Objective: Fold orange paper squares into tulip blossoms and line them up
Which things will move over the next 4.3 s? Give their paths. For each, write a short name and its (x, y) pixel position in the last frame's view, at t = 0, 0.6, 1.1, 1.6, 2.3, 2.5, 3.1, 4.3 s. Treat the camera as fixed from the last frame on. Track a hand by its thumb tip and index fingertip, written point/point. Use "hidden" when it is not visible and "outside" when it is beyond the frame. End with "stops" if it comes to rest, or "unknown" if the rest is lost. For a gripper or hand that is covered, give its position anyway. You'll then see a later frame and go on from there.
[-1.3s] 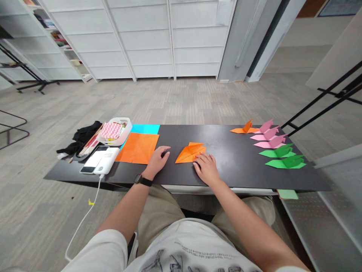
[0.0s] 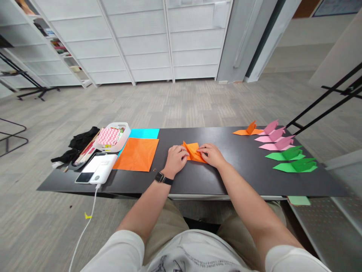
left hand: (185, 156)/(188, 157) (189, 159)/(194, 160) (193, 162)/(198, 160) (193, 160)/(196, 154) (195, 163)/(197, 156) (195, 163)/(197, 156) (194, 162)/(197, 156) (186, 156)/(186, 158)
right hand: (201, 153)/(196, 152) (203, 151)/(197, 152) (202, 150)/(198, 150) (199, 156)/(195, 155) (204, 152)/(201, 151) (207, 150)/(205, 149) (213, 145)/(210, 146) (198, 155)/(196, 158)

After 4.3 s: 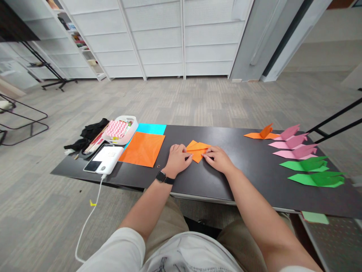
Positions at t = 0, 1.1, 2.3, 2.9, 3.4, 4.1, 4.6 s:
left hand: (192, 155)/(191, 157) (176, 147)/(179, 150) (189, 157)/(195, 150) (184, 146)/(183, 139) (188, 150)/(189, 152) (199, 158)/(200, 153) (200, 161)/(203, 161)
right hand: (204, 156)/(202, 159) (205, 156)/(202, 157) (212, 148)/(209, 148) (228, 140)/(228, 134) (203, 162)/(201, 157) (209, 158)/(202, 154) (211, 155)/(209, 155)

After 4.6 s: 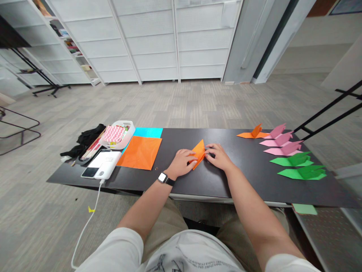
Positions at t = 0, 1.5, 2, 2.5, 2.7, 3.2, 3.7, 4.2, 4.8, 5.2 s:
left hand: (196, 162)/(199, 161) (198, 164)/(201, 162) (197, 163)/(202, 161) (196, 162)/(201, 159) (197, 162)/(202, 159) (199, 164)/(201, 159) (201, 171)/(202, 160) (181, 157)/(185, 153) (184, 161)/(190, 159) (183, 163)/(192, 158)
right hand: (207, 155)/(204, 155) (204, 153)/(204, 154) (207, 151)/(207, 152) (205, 156)/(205, 156) (204, 160)/(205, 157) (201, 168)/(204, 157) (206, 167)/(202, 159) (205, 169)/(200, 164) stops

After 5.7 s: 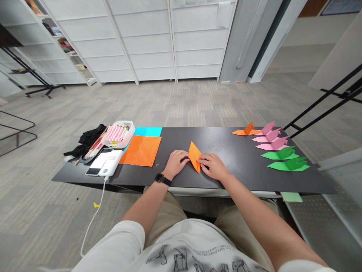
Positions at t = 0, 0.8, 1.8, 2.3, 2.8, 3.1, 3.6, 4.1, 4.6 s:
left hand: (188, 159)/(190, 157) (191, 159)/(190, 155) (193, 169)/(195, 160) (194, 172)/(194, 158) (194, 170)/(194, 159) (190, 156)/(193, 152) stops
right hand: (202, 165)/(196, 163) (201, 166)/(195, 162) (200, 167)/(193, 162) (200, 167)/(193, 162) (200, 167)/(194, 162) (200, 167)/(194, 162) (202, 157)/(199, 151) (200, 156)/(198, 155) (202, 159)/(198, 158)

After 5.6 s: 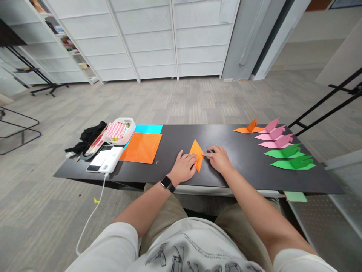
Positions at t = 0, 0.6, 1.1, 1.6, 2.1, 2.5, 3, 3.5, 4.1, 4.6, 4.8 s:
left hand: (195, 166)/(199, 161) (195, 165)/(200, 160) (196, 166)/(196, 165) (195, 167)/(197, 163) (196, 167)/(197, 161) (195, 163)/(194, 153) (196, 166)/(195, 158) (189, 160)/(194, 157) (186, 162)/(192, 154) (186, 159)/(189, 156) (186, 159)/(188, 154)
right hand: (212, 157)/(202, 155) (208, 157)/(198, 154) (207, 157)/(198, 154) (208, 157)/(200, 156) (204, 155)/(201, 156) (204, 158)/(202, 158) (204, 157)/(202, 157) (201, 162)/(197, 159) (204, 155)/(200, 157) (200, 161)/(197, 155) (202, 160)/(198, 153)

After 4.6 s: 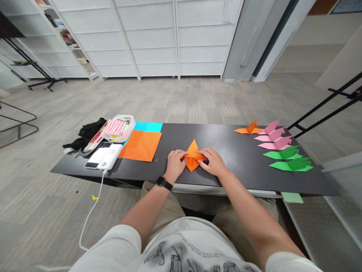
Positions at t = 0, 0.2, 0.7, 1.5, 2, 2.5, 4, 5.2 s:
left hand: (185, 158)/(188, 155) (185, 158)/(187, 153) (185, 157)/(186, 153) (182, 158)/(183, 158) (181, 161)/(186, 155) (188, 161)/(190, 155) (195, 165)/(196, 160) (195, 166)/(198, 159)
right hand: (200, 160)/(196, 154) (201, 159)/(197, 152) (201, 156)/(197, 154) (200, 157)/(201, 160) (204, 152)/(204, 154) (193, 151)/(196, 149) (199, 165)/(196, 158) (210, 159)/(206, 153)

